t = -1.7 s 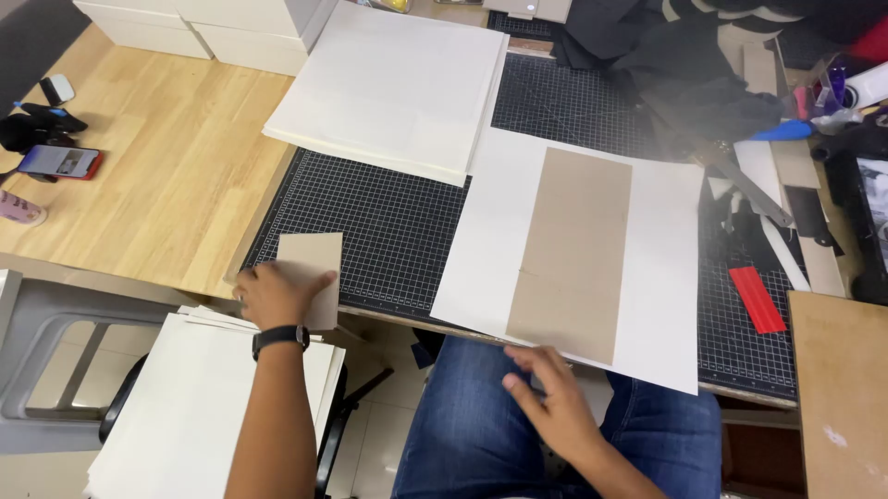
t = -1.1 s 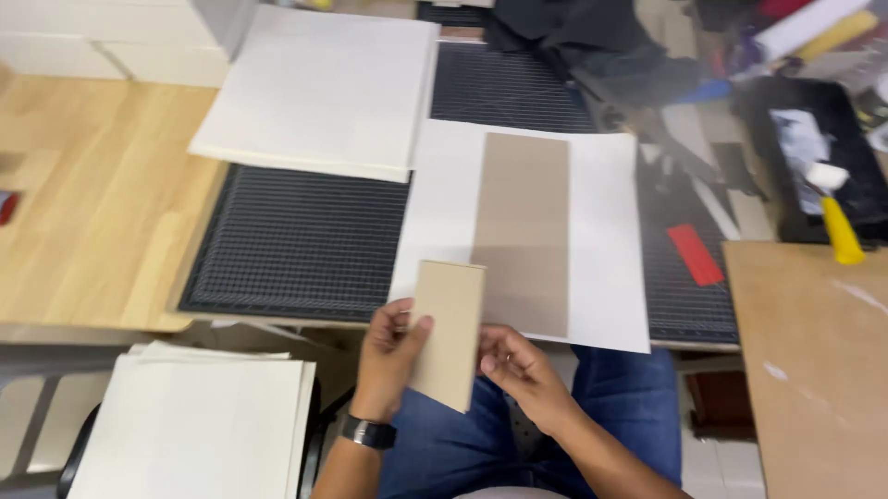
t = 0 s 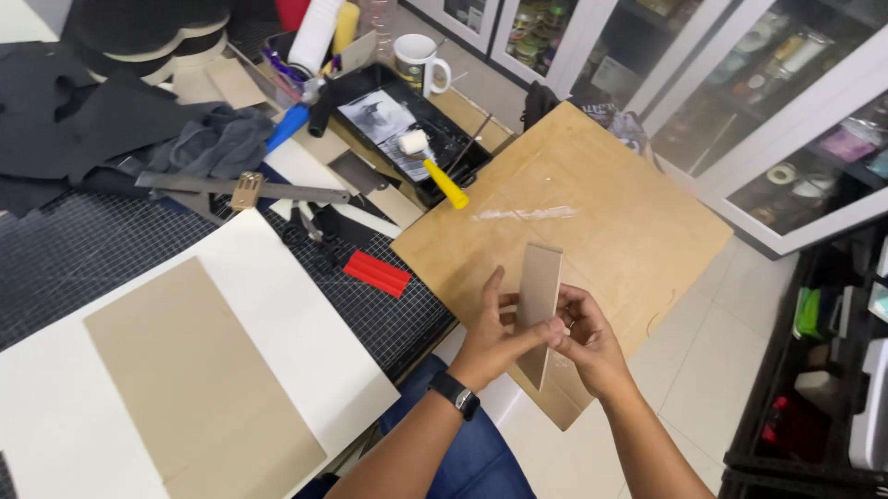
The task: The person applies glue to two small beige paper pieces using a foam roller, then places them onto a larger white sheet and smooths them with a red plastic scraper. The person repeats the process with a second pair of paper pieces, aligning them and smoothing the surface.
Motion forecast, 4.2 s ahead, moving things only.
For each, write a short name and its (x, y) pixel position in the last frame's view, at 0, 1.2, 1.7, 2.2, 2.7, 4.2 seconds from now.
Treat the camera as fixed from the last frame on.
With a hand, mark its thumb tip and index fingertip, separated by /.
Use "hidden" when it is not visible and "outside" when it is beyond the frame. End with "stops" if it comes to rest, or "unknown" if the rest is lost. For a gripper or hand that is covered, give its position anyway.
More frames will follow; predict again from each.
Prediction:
small beige card: (538, 310) (511, 284) (511, 251) (499, 248) (499, 274) (489, 271)
small beige card: hidden (547, 277) (541, 284) (571, 272) (562, 269) (534, 263)
left hand: (559, 327)/(500, 269) (531, 277)/(482, 259) (513, 269)/(465, 248) (479, 259)/(466, 249) (477, 264)/(462, 238) (430, 214)/(436, 193)
right hand: (547, 334)/(557, 286) (572, 296)/(575, 270) (557, 283)/(580, 264) (594, 301)/(617, 279) (584, 298)/(599, 276) (443, 190)/(449, 166)

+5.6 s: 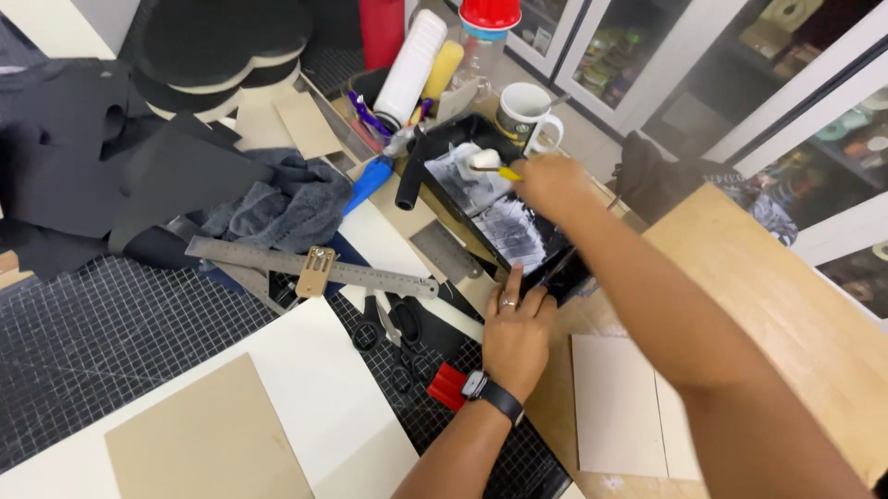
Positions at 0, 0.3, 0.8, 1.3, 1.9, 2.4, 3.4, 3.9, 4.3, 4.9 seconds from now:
foam roller with yellow handle: (506, 172) (504, 162) (547, 233) (528, 200) (558, 251) (538, 205) (692, 432) (667, 399) (651, 407) (629, 460)
left hand: (548, 307)/(554, 299) (547, 307)/(552, 299) (557, 305)/(551, 296) (551, 327)/(555, 305) (540, 337)/(551, 308) (541, 339)/(550, 308) (577, 486)/(570, 415) (581, 487)/(565, 409) stops
right hand: (515, 184)/(514, 176) (515, 171)/(513, 165) (557, 235)/(551, 225) (538, 209)/(536, 199) (568, 248)/(567, 238) (546, 215)/(540, 201) (694, 457)/(690, 424) (666, 418)/(664, 390) (653, 425)/(652, 401) (637, 493)/(633, 461)

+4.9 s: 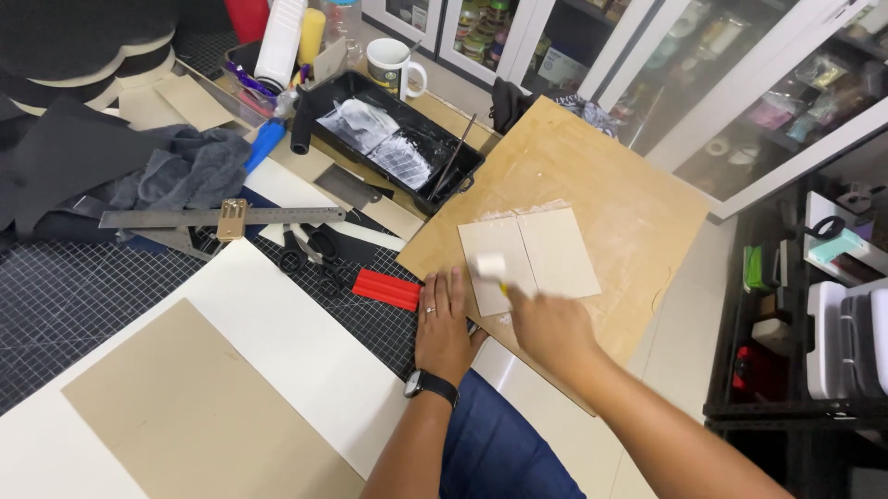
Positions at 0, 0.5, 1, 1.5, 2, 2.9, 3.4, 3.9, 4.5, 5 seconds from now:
foam roller with yellow handle: (502, 286) (505, 317) (506, 323) (456, 179) (385, 126) (518, 281) (508, 285) (495, 261) (489, 259) (495, 265)
right hand: (517, 313)/(514, 297) (523, 344)/(518, 327) (525, 352)/(518, 331) (478, 195)/(468, 180) (392, 127)/(393, 124) (534, 295)/(534, 293) (524, 305)/(526, 297) (507, 276)/(505, 266) (504, 278)/(501, 270) (509, 284)/(509, 278)

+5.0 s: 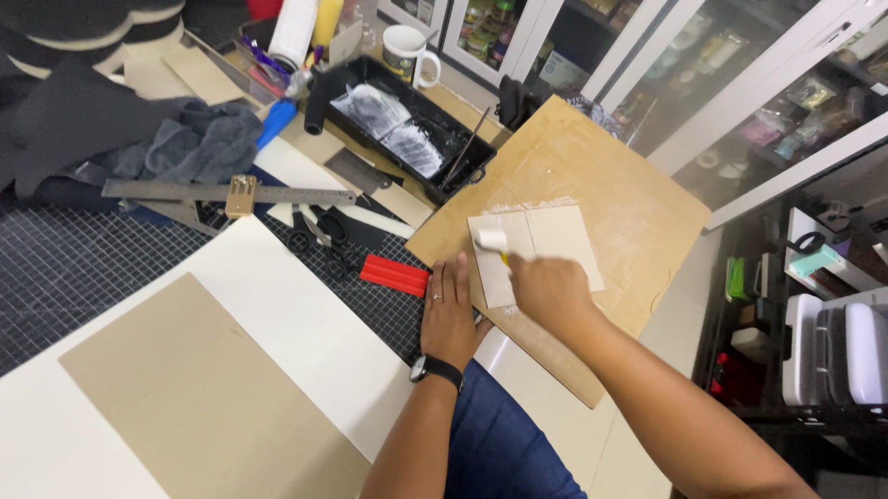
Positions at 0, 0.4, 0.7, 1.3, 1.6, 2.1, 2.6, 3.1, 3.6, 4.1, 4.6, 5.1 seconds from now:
foam roller with yellow handle: (505, 256) (520, 248) (532, 261) (557, 234) (577, 266) (584, 242) (589, 226) (593, 225) (648, 239) (425, 134) (382, 101) (537, 184)
right hand: (519, 275)/(518, 270) (533, 260)/(539, 266) (550, 272)/(549, 273) (574, 253)/(572, 249) (595, 273)/(595, 274) (600, 250)/(597, 249) (601, 233)/(596, 230) (604, 239)/(599, 231) (671, 257)/(666, 240) (436, 139)/(427, 131) (387, 108)/(383, 98) (550, 196)/(549, 182)

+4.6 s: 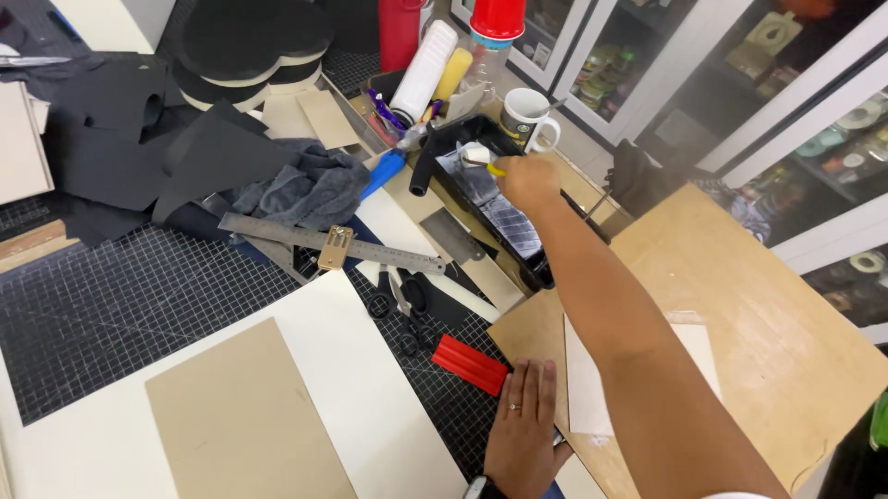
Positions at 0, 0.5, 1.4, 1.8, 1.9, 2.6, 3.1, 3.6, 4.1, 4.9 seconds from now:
foam roller with yellow handle: (494, 169) (666, 311) (728, 368) (742, 401) (737, 375) (746, 424) (715, 400) (704, 414) (681, 391) (687, 422)
right hand: (498, 178)/(496, 166) (683, 332)/(681, 309) (743, 393)/(735, 370) (765, 434)/(757, 412) (752, 397)/(747, 377) (770, 466)/(758, 432) (731, 426)/(733, 412) (724, 446)/(715, 420) (699, 422)/(692, 400) (707, 462)/(695, 434)

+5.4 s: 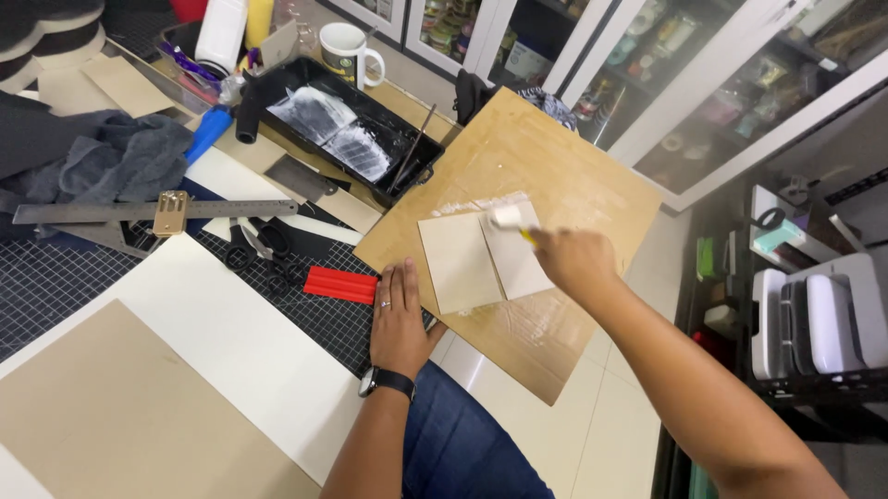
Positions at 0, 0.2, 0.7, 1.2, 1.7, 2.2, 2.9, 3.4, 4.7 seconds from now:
foam roller with yellow handle: (526, 234) (561, 292) (569, 284) (583, 300) (504, 295) (499, 292) (459, 248) (450, 260) (480, 302)
right hand: (541, 252)/(532, 238) (577, 305)/(570, 293) (587, 296)/(580, 284) (605, 319)/(594, 302) (518, 313)/(515, 301) (513, 303)/(512, 296) (469, 267)/(474, 262) (463, 281)/(461, 267) (497, 328)/(490, 312)

